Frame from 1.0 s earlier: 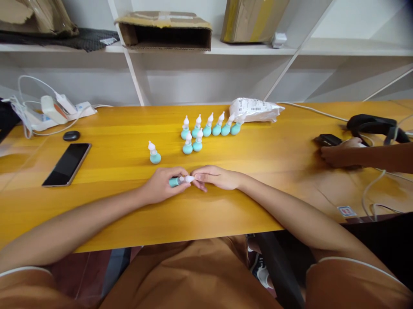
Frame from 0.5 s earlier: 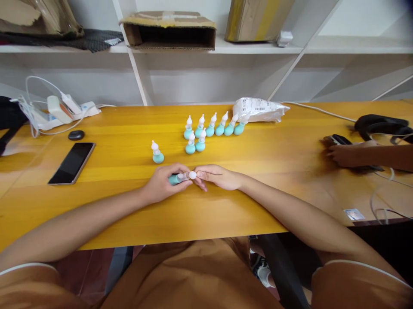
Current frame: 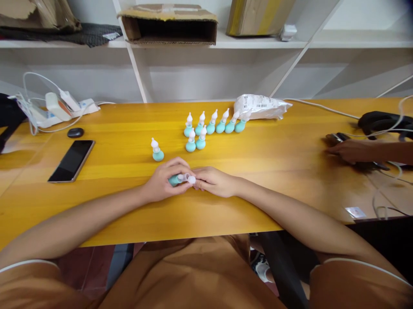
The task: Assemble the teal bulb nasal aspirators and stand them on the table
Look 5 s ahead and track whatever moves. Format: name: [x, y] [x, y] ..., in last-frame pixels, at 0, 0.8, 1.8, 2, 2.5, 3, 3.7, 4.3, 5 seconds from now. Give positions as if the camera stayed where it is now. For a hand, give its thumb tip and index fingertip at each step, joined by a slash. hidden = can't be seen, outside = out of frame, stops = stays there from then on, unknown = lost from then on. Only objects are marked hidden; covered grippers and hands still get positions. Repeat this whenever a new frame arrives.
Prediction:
teal aspirator bulb with clear neck: [176, 179] [176, 169] [177, 171] [177, 171] stops
white aspirator nozzle tip: [192, 179] [188, 168] [189, 170] [189, 171] [190, 176] [191, 175] [190, 174] [192, 174] [195, 172]
left hand: [191, 182]/[194, 178] [191, 171]/[187, 170] [190, 172]/[187, 172] [190, 173]/[187, 173] [192, 179]/[190, 179] [193, 178]/[190, 177] [191, 176]/[190, 175] [193, 176]/[186, 178] [193, 178]/[189, 178]
right hand: [191, 183]/[194, 190] [193, 169]/[190, 167] [193, 171]/[191, 170] [194, 172]/[193, 171] [194, 179]/[196, 179] [195, 178]/[198, 177] [199, 179]/[197, 177] [193, 180]/[191, 173] [197, 175]/[193, 171]

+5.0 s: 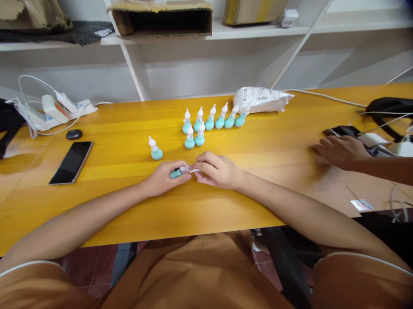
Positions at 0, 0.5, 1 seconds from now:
right hand: [196, 172]/[191, 168] [196, 168]/[193, 168] [197, 167]/[191, 159]

